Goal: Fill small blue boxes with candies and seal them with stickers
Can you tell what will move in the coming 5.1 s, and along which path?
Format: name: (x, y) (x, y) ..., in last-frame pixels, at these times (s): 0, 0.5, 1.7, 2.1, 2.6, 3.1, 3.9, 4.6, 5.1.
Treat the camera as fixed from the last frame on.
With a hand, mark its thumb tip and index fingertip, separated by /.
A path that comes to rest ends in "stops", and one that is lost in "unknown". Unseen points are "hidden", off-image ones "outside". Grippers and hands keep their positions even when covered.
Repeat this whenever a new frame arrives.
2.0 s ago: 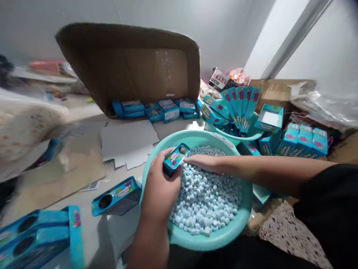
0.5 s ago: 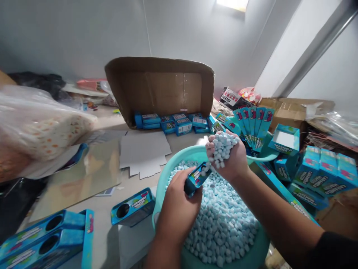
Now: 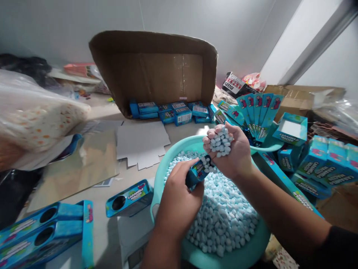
small blue candy box: (200, 171) (199, 172) (186, 170) (186, 166) (179, 164) (186, 166) (199, 173) stops
handful of light blue candies: hidden hidden hidden hidden hidden hidden (216, 142) (218, 149) (215, 150)
left hand: (199, 178)/(202, 159) (199, 178)/(202, 159) (192, 171)/(190, 155) (192, 171)/(184, 154) (190, 169)/(174, 153) (194, 171)/(182, 155) (200, 180)/(202, 161) stops
right hand: (224, 121)/(222, 132) (224, 125)/(218, 133) (196, 153)/(194, 159) (203, 143)/(197, 138) (196, 208)/(187, 167) unknown

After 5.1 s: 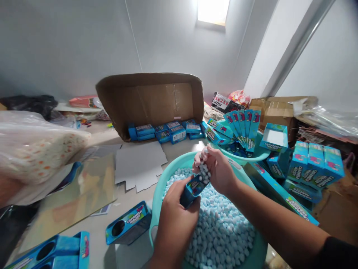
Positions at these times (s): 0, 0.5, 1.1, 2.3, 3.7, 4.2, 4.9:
small blue candy box: (194, 190) (195, 190) (195, 190) (185, 187) (181, 186) (180, 185) (184, 184)
handful of light blue candies: (204, 166) (205, 171) (205, 176) hidden hidden hidden hidden
left hand: (195, 197)/(196, 178) (195, 197)/(196, 177) (195, 196)/(196, 180) (192, 191)/(183, 176) (189, 190)/(178, 175) (188, 190)/(176, 176) (189, 191)/(181, 175)
right hand: (208, 145)/(207, 161) (216, 138)/(216, 165) (218, 140)/(207, 165) (210, 151)/(199, 174) (198, 159)/(194, 173) (193, 160)/(196, 173) (196, 158)/(193, 170)

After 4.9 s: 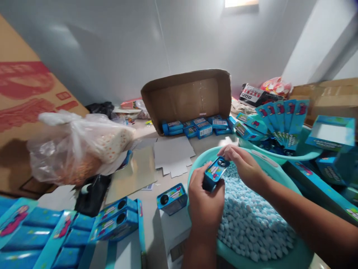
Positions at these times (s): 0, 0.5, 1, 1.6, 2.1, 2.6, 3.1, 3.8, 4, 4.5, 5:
small blue candy box: (215, 173) (216, 174) (224, 186) (238, 167) (240, 162) (251, 171) (264, 167) (265, 171) (264, 173) (261, 177) (265, 179)
left hand: (220, 180)/(212, 164) (225, 177)/(215, 164) (219, 172)/(214, 166) (230, 197)/(224, 177) (228, 198)/(231, 187) (233, 196)/(237, 194) (236, 193)/(238, 190) (193, 195)/(191, 188) (167, 194)/(162, 188) (197, 201)/(193, 195) (228, 216)/(227, 201)
right hand: (228, 149)/(224, 161) (224, 157)/(225, 171) (224, 157)/(227, 169) (234, 142)/(244, 157) (240, 138)/(250, 154) (241, 142)/(248, 158) (251, 140)/(255, 157) (249, 141)/(253, 158) (247, 143)/(251, 159) (243, 146)/(249, 162) (242, 147)/(249, 162)

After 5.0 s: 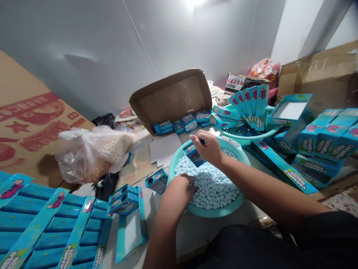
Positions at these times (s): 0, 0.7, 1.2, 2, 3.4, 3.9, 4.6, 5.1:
small blue candy box: (195, 155) (201, 154) (206, 153) (198, 151) stops
small blue candy box: (157, 182) (157, 182) (157, 182) (175, 157) (185, 163) (190, 164) (189, 164) (177, 159)
left hand: (195, 187)/(197, 178) (195, 184)/(200, 179) (175, 178)/(175, 169) (177, 160)/(165, 152) (194, 165)/(188, 156) (197, 167)/(192, 157) (197, 168)/(193, 157) (183, 160)/(172, 155)
right hand: (192, 135)/(201, 146) (192, 133)/(200, 143) (199, 132)/(202, 134) (198, 180)/(198, 177) (181, 151)/(191, 154) (178, 131)/(189, 146) (177, 136)/(183, 152) (198, 151)/(198, 157)

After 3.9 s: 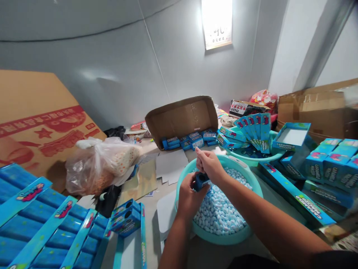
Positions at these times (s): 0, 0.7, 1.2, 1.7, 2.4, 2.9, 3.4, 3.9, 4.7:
small blue candy box: (201, 181) (200, 180) (190, 174) (187, 176) (192, 175) (196, 180) (193, 183) (196, 184) (193, 180)
left hand: (207, 185)/(203, 174) (207, 186)/(203, 175) (194, 176)/(183, 171) (192, 176)/(180, 171) (196, 178)/(186, 172) (203, 182)/(194, 173) (206, 184)/(196, 174) (206, 184)/(198, 174) (202, 182)/(195, 173)
right hand: (195, 148)/(202, 163) (194, 152)/(197, 169) (207, 169)/(207, 175) (208, 194)/(205, 196) (202, 171)/(201, 174) (197, 165)/(196, 168) (194, 176)/(194, 178) (195, 178)/(195, 175) (194, 171)/(194, 177)

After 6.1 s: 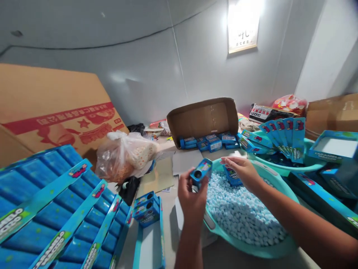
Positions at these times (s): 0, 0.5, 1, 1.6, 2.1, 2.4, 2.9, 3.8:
small blue candy box: (201, 173) (182, 197) (183, 204) stops
left hand: (204, 177)/(192, 169) (185, 199)/(181, 187) (162, 181)/(171, 182) (157, 179)/(159, 178) (155, 180)/(159, 178) (162, 178)/(170, 176) (162, 178)/(177, 176) (161, 177)/(175, 176)
right hand: (222, 161)/(218, 162) (215, 187)/(209, 188) (216, 200)/(213, 191) (216, 178)/(214, 178) (215, 175)/(214, 175) (188, 177)/(187, 176) (175, 194)/(172, 198) (175, 193)/(174, 194)

